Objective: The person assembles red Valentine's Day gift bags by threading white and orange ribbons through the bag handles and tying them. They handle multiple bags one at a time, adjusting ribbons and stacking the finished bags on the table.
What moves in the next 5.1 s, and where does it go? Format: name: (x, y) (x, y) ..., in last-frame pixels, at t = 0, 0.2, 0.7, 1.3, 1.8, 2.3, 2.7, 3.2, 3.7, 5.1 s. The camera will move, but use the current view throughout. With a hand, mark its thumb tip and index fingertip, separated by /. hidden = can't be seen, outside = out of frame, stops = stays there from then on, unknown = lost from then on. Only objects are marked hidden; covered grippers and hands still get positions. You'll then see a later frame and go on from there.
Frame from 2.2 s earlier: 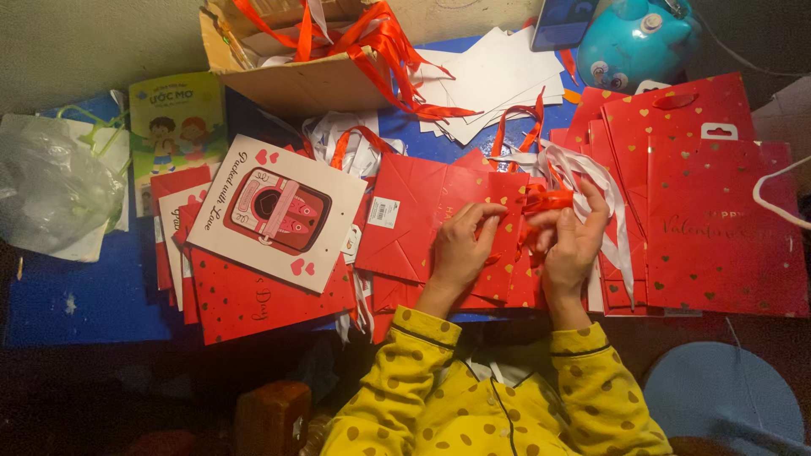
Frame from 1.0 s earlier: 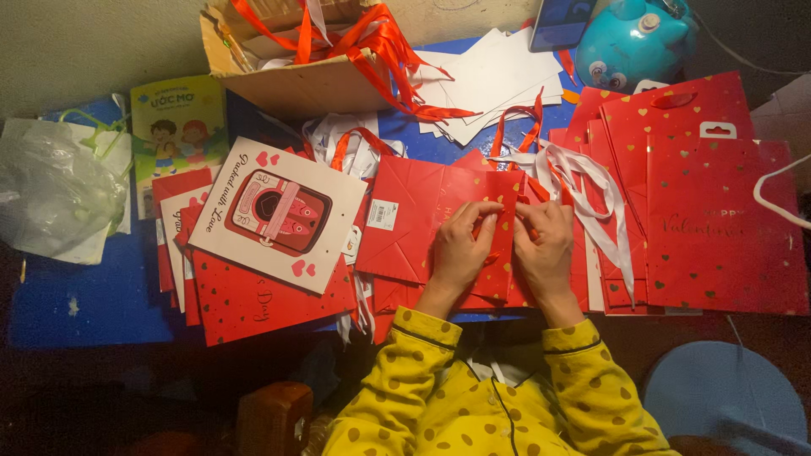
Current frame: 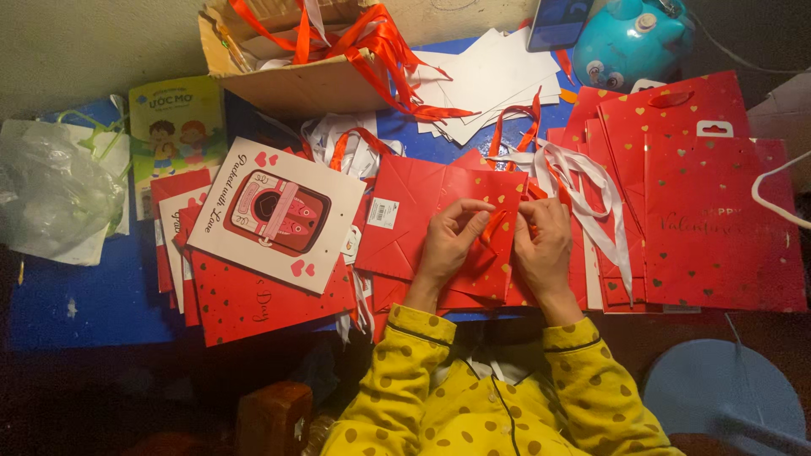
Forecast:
orange-red ribbon: (494, 222) (492, 219) (490, 216) (494, 221) (496, 225) (498, 223) (509, 222) (514, 204) (476, 200) (450, 194)
white satin ribbon: hidden hidden hidden hidden hidden hidden hidden (545, 232) (518, 236) (525, 239)
left hand: (488, 213)/(496, 206) (475, 208)/(487, 198) (479, 214)/(477, 187) (490, 217)/(481, 179) (491, 215)/(485, 183) (494, 219)/(489, 186) (508, 228)/(490, 187) (497, 225)/(488, 184) (477, 223)/(469, 185) (446, 227)/(432, 189)
right hand: (516, 214)/(518, 212) (518, 213)/(519, 213) (515, 213)/(519, 213) (521, 212)/(523, 204) (521, 213)/(525, 209) (518, 214)/(520, 208) (530, 204)/(530, 205) (562, 203)/(555, 185) (495, 245)/(461, 236) (588, 218)/(584, 194)

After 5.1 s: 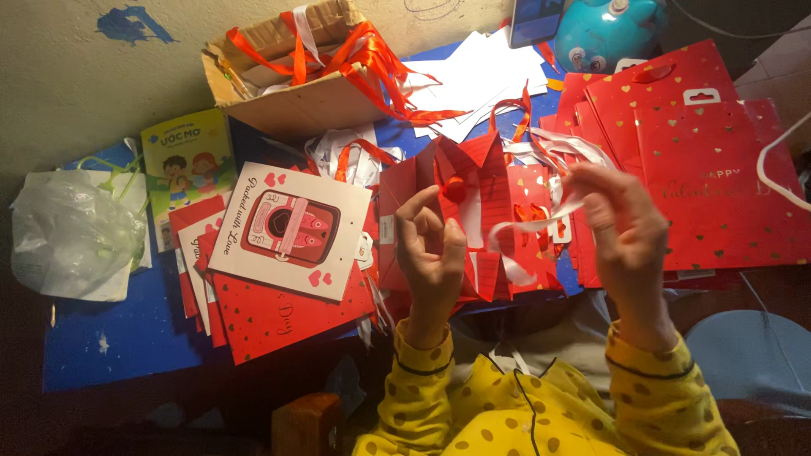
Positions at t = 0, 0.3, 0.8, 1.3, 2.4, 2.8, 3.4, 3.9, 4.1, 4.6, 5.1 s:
red gift bag with gold hearts: (450, 222) (449, 221) (451, 218) (469, 216) (501, 199) stops
orange-red ribbon: (454, 190) (452, 190) (495, 203) (550, 185) stops
white satin ribbon: (532, 225) (582, 227) (591, 211) (591, 211) (591, 211) (591, 211) (591, 211) (591, 211) (591, 211) (596, 215) (586, 219)
white gift bag with pink camera print: (290, 229) (290, 229) (290, 229) (290, 229) (297, 222) (300, 221) (296, 221) (354, 229) (384, 224) (422, 208) (421, 215)
left hand: (453, 223)/(435, 187) (450, 224)/(434, 191) (496, 222)/(478, 190) (504, 232)/(474, 195) (376, 270)/(343, 244) (370, 265)/(342, 244) (356, 256)/(349, 230) (399, 257)/(386, 226) (421, 248)/(407, 218) (477, 225)/(465, 207) (468, 240)/(461, 227)
right hand: (591, 196)/(583, 174) (586, 181)/(587, 162) (498, 265)/(510, 203) (528, 250)/(528, 209) (442, 313)/(423, 290) (443, 313)/(424, 290) (445, 312)/(424, 287) (445, 293)/(447, 237) (496, 249)/(477, 220) (619, 194)/(623, 179) (591, 205)/(594, 203)

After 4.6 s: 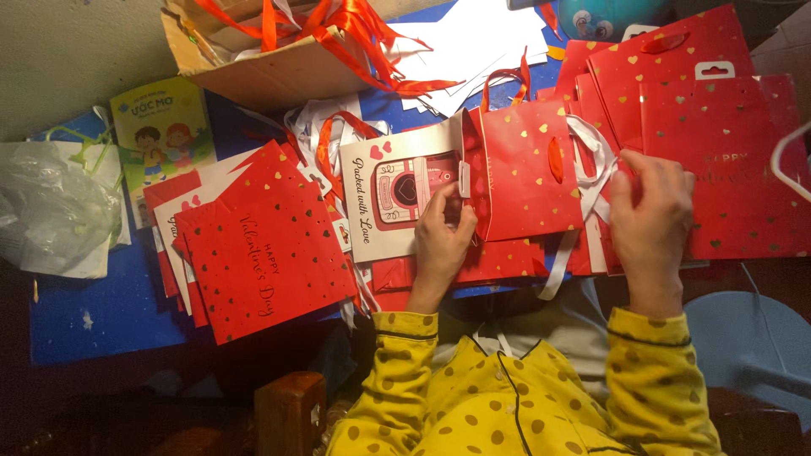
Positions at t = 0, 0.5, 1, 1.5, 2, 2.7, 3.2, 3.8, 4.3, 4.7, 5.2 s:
white satin ribbon: (592, 196) (582, 200) (582, 206) (629, 168) (620, 101) (565, 155) (564, 162) (563, 162) (562, 163) (564, 167) (563, 174)
white satin ribbon: hidden hidden hidden (576, 133) (585, 76) (576, 58) stops
left hand: (468, 205)/(457, 185) (458, 220)/(453, 206) (492, 204)/(479, 188) (491, 204)/(478, 187) (491, 205)/(481, 188) (474, 203)/(472, 198) (470, 205)/(466, 195) (472, 205)/(475, 196) (473, 208)/(470, 196) (466, 205)/(462, 188) (456, 203)/(447, 185)
right hand: (617, 175)/(623, 159) (588, 185)/(591, 183) (592, 182)/(597, 182) (643, 116)/(649, 96) (653, 32)/(656, 30) (487, 182)/(482, 171) (487, 206)/(492, 205) (484, 212)/(486, 205) (490, 208)/(492, 202) (484, 209)/(485, 199) (486, 216)/(492, 197)

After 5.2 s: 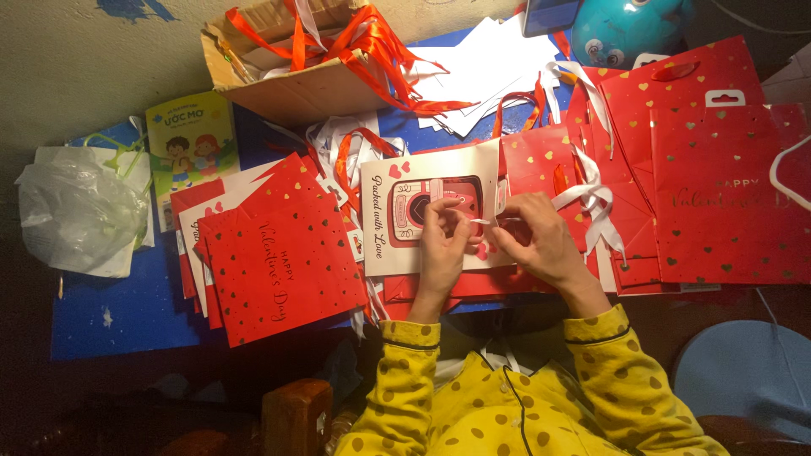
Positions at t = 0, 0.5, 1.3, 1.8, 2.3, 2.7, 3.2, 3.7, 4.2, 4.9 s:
white satin ribbon: (574, 194) (572, 194) (568, 206) (463, 226) (480, 207) (464, 209) (453, 210) (452, 208) (445, 209) (461, 205)
left hand: (467, 218)/(459, 200) (488, 227)/(490, 219) (494, 230)/(491, 216) (471, 219)/(471, 216) (491, 231)/(485, 224) (481, 221)/(479, 216) (471, 218)/(471, 213) (471, 217)/(469, 211) (465, 213)/(465, 211) (496, 230)/(493, 221)
right hand: (496, 232)/(503, 213) (501, 230)/(503, 217) (502, 231)/(508, 222) (503, 231)/(510, 222) (502, 232)/(505, 220) (502, 232)/(507, 223) (501, 232)/(506, 226) (533, 230)/(530, 222) (520, 225)/(528, 213) (514, 223)/(519, 217)

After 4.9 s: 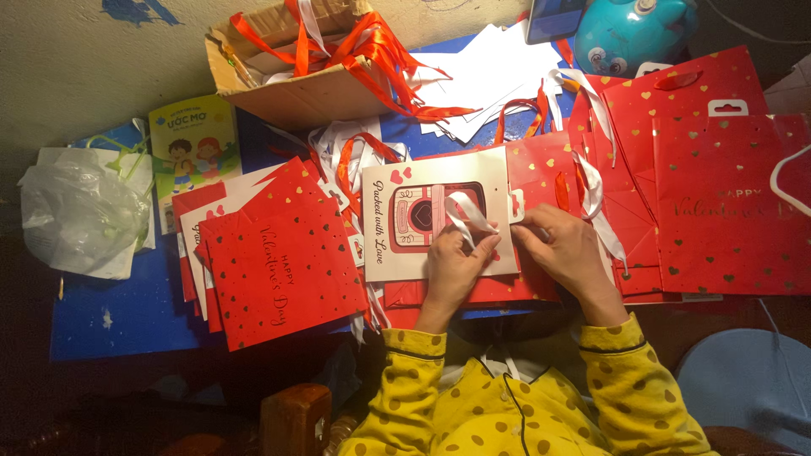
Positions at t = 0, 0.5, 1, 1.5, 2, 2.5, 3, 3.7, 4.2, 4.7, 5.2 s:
white satin ribbon: (463, 210) (449, 213) (450, 211) (450, 212) (447, 219) (447, 212) (447, 211) (450, 206) (455, 204) (454, 212) (460, 217)
left hand: (497, 236)/(494, 227) (489, 229)/(484, 228) (481, 223)/(481, 221) (488, 229)/(488, 219) (469, 221)/(475, 217) (492, 227)/(489, 220) (495, 232)/(494, 228) (484, 222)/(482, 220) (498, 234)/(493, 228) (493, 233)/(492, 230) (476, 228)/(480, 223)
right hand: (515, 229)/(520, 223) (516, 231)/(517, 223) (517, 231)/(517, 222) (517, 231)/(520, 222) (516, 231)/(518, 223) (517, 231)/(525, 227) (517, 230)/(525, 226) (517, 230)/(522, 224) (529, 220)/(525, 216) (514, 228)/(529, 187) (500, 244)/(498, 215)

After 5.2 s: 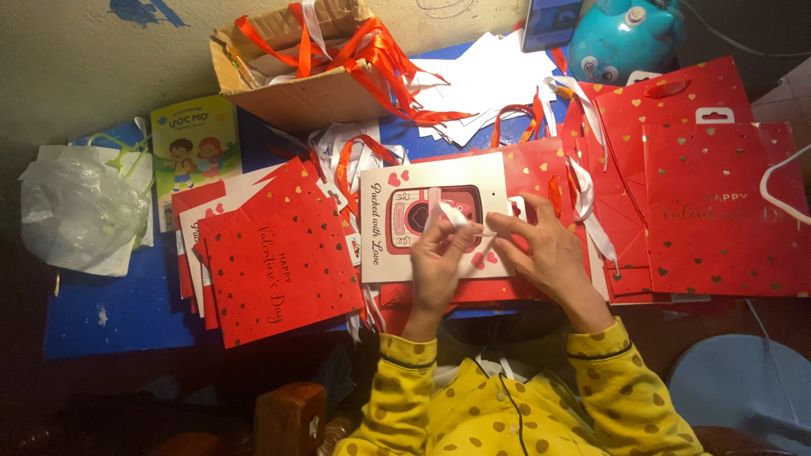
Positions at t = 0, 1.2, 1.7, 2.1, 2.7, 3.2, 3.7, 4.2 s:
white satin ribbon: (456, 219) (476, 284) (476, 290) (478, 294) (477, 293) stops
left hand: (472, 230)/(476, 226) (460, 256)/(466, 270) (489, 196)/(486, 202) (490, 200)/(484, 208) stops
right hand: (496, 247)/(493, 219) (503, 236)/(511, 202) (518, 224)/(521, 197) (518, 218)/(516, 186) (515, 226)/(502, 192) (497, 201)/(492, 185) (495, 206)/(495, 195) (497, 204)/(506, 195)

